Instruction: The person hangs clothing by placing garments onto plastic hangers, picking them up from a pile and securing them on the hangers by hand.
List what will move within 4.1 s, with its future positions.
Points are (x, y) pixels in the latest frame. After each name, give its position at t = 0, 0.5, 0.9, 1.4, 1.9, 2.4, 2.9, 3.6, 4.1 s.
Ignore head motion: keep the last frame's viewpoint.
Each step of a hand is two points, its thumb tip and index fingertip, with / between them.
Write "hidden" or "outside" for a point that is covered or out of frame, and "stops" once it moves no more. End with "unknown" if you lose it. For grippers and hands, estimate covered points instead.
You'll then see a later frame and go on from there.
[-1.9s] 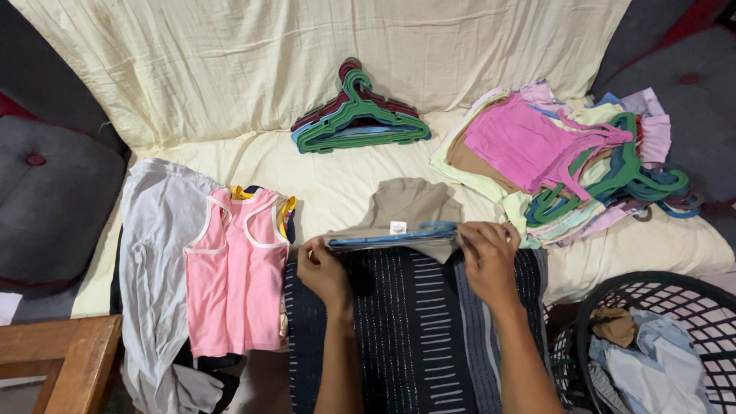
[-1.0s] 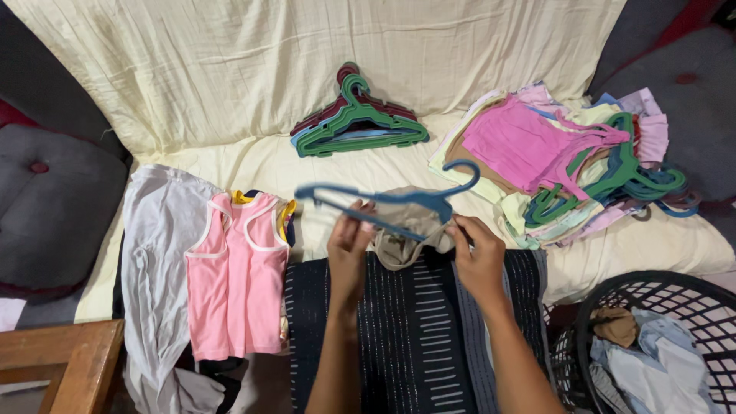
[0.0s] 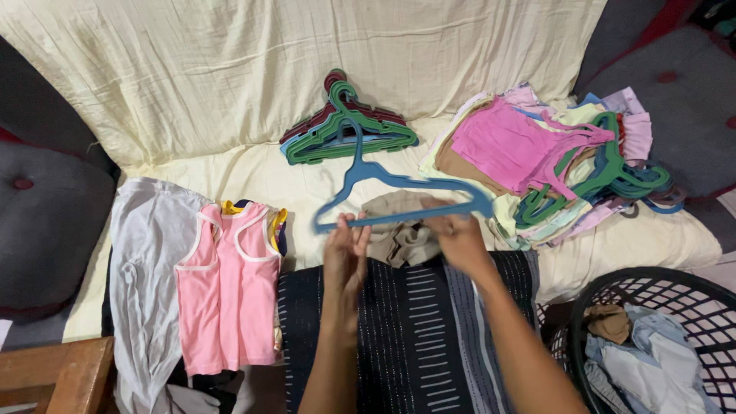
beige sleeveless top: (400, 233) (400, 233) (400, 233) (400, 233) (400, 233) (402, 230) (390, 194) (165, 251) (174, 290)
blue plastic hanger: (385, 193) (355, 171) (336, 141) (334, 141) (347, 139) stops
left hand: (343, 221)/(351, 218) (377, 198)/(391, 197) (280, 179)/(281, 176) (297, 175)/(282, 170) (350, 199)/(353, 194) (390, 238)/(387, 238) (347, 170)/(351, 159) outside/(5, 172) (113, 208)/(92, 198)
right hand: (425, 219)/(419, 207) (384, 167)/(383, 167) (377, 135)/(372, 129) (366, 140)/(364, 135) (380, 183)/(380, 180) (429, 262)/(420, 243) (443, 193)/(420, 175) (260, 199)/(269, 178) (220, 221)/(210, 214)

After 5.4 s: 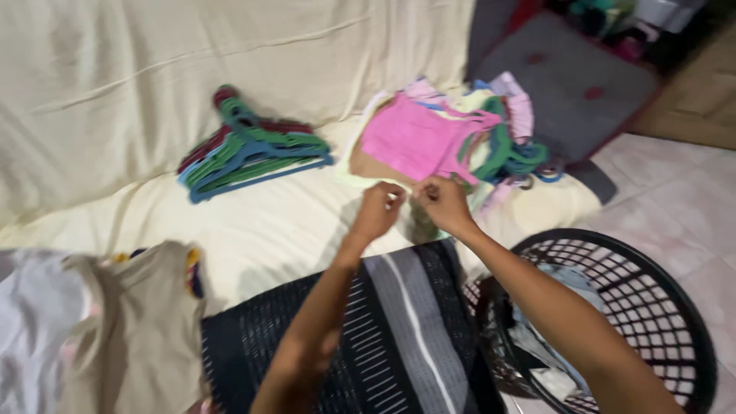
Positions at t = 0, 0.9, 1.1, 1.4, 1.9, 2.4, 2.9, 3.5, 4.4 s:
bright pink camisole: (420, 138) (427, 140) (436, 153) (423, 166) (406, 173) (410, 175) (412, 179) (417, 181) (418, 183)
green plastic hanger: (492, 149) (497, 131) (498, 122) (459, 146) (422, 171) (417, 186) (408, 190) (412, 192) (423, 187)
left hand: (403, 199)/(404, 194) (484, 210)/(483, 206) (501, 214)/(500, 197) (495, 170)/(482, 161) (477, 182)/(477, 185) (454, 185)/(455, 184) (461, 190)/(460, 189) (439, 188)/(439, 191) (421, 178)/(425, 186)
right hand: (418, 195)/(417, 193) (482, 172)/(488, 169) (494, 170)/(493, 164) (497, 184)/(500, 171) (484, 195)/(484, 203) (512, 191)/(502, 193) (493, 193)/(483, 196) (509, 199)/(510, 200) (510, 208)/(506, 209)

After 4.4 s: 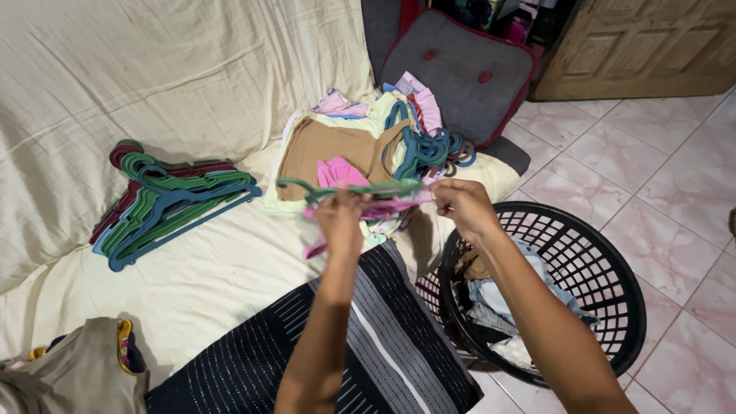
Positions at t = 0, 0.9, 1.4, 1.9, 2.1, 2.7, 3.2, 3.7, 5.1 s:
bright pink camisole: (344, 187) (366, 229) (345, 211) (277, 237) (243, 266) (237, 293) (258, 295) (258, 295) (243, 300)
green plastic hanger: (351, 190) (357, 183) (357, 161) (280, 195) (243, 219) (231, 224) (179, 221) (188, 213) (172, 205)
left hand: (344, 182)/(350, 189) (367, 175)/(372, 184) (313, 186)/(298, 179) (208, 216)/(200, 221) (162, 255)/(148, 257) (127, 314)/(134, 303) (194, 267)/(201, 261) (172, 274)/(172, 255) (233, 324)/(221, 321)
right hand: (433, 190)/(430, 191) (429, 192)/(421, 171) (446, 167)/(437, 161) (370, 180)/(360, 171) (340, 187)/(329, 181) (317, 199)/(309, 196) (278, 246)/(268, 235) (244, 229)/(240, 200) (249, 285)/(233, 273)

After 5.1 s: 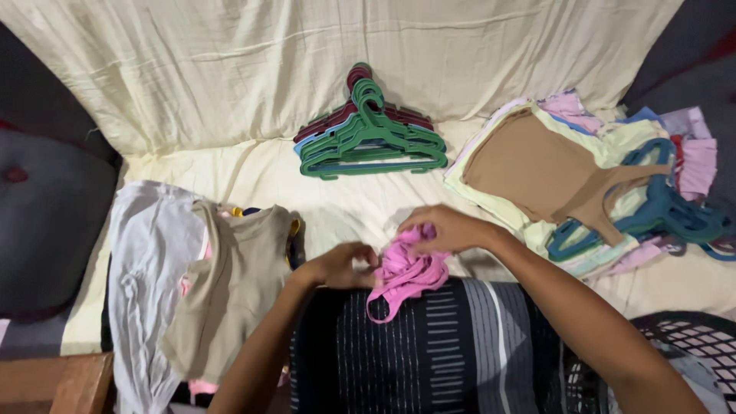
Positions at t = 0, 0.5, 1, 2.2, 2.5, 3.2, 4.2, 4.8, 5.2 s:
bright pink camisole: (408, 270) (396, 261) outside (226, 294) (227, 288) (232, 298) stops
tan brown tank top: (541, 170) (541, 170) (541, 170) (541, 170) (541, 170) (541, 170) (538, 167) (481, 204) (412, 231)
blue plastic hanger: (638, 205) (638, 205) (638, 205) (638, 205) (638, 205) (638, 205) (612, 148) (475, 149) (389, 185)
left hand: (380, 279)/(366, 268) (342, 257)/(350, 251) (54, 282)/(82, 298) (274, 243)/(254, 216) (292, 230)/(281, 208) (550, 236)/(557, 229) (588, 245)/(587, 240) (461, 198)/(450, 184) (342, 184)/(310, 173)
right hand: (415, 257)/(402, 236) (426, 252)/(415, 230) (230, 314)/(209, 282) (286, 245)/(270, 217) (323, 235)/(313, 217) (570, 243)/(562, 233) (613, 218)/(628, 210) (541, 204)/(537, 193) (456, 219)/(452, 203)

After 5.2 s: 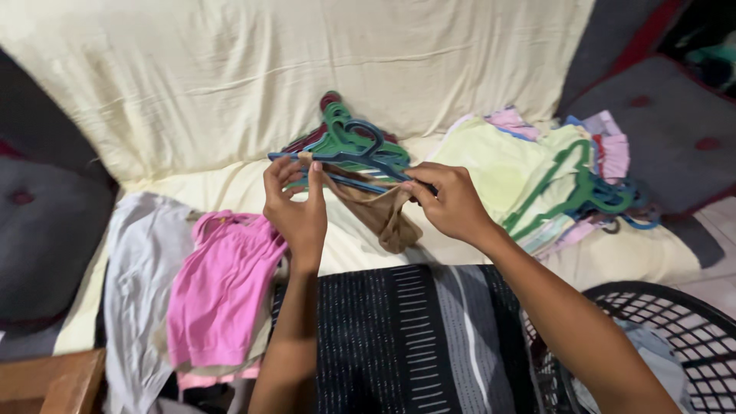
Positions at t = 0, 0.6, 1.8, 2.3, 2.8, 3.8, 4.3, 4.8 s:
tan brown tank top: (379, 213) (368, 232) (377, 234) (380, 234) (385, 229) (371, 231) stops
blue plastic hanger: (354, 169) (356, 196) (361, 191) (354, 196) (346, 192) (398, 201) (353, 164) (335, 167)
left hand: (314, 163)/(289, 156) (308, 195)/(303, 196) (331, 204)/(340, 202) (315, 214)/(323, 210) (313, 214)/(321, 212) (394, 208)/(406, 212) (295, 202)/(275, 184) (310, 194)/(305, 158)
right hand: (405, 186)/(402, 176) (403, 204)/(394, 194) (422, 198)/(416, 184) (442, 195)/(440, 185) (449, 188)/(446, 182) (401, 185)/(393, 173) (395, 161)/(394, 157) (359, 176)/(362, 162)

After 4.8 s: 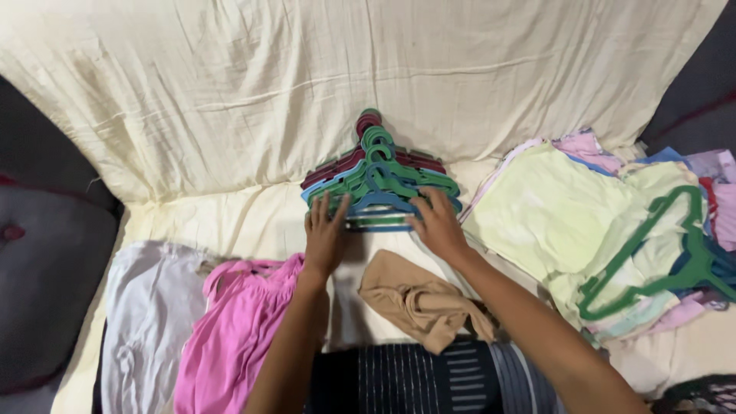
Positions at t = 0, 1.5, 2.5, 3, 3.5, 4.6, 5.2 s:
tan brown tank top: (420, 299) (429, 301) (488, 383) (382, 381) (259, 355) (218, 371) (226, 385)
blue plastic hanger: (379, 207) (400, 197) hidden hidden hidden hidden hidden
left hand: (347, 236)/(342, 195) (456, 321)/(441, 319) (487, 274)/(498, 266) (422, 361)/(380, 274) (256, 413)/(229, 363) (284, 359)/(231, 328) (354, 332)/(308, 290)
right hand: (408, 220)/(413, 202) (460, 305)/(460, 290) (478, 282)/(476, 243) (375, 258)/(375, 248) (287, 211)/(285, 202) (247, 322)/(241, 292) (367, 319)/(364, 285)

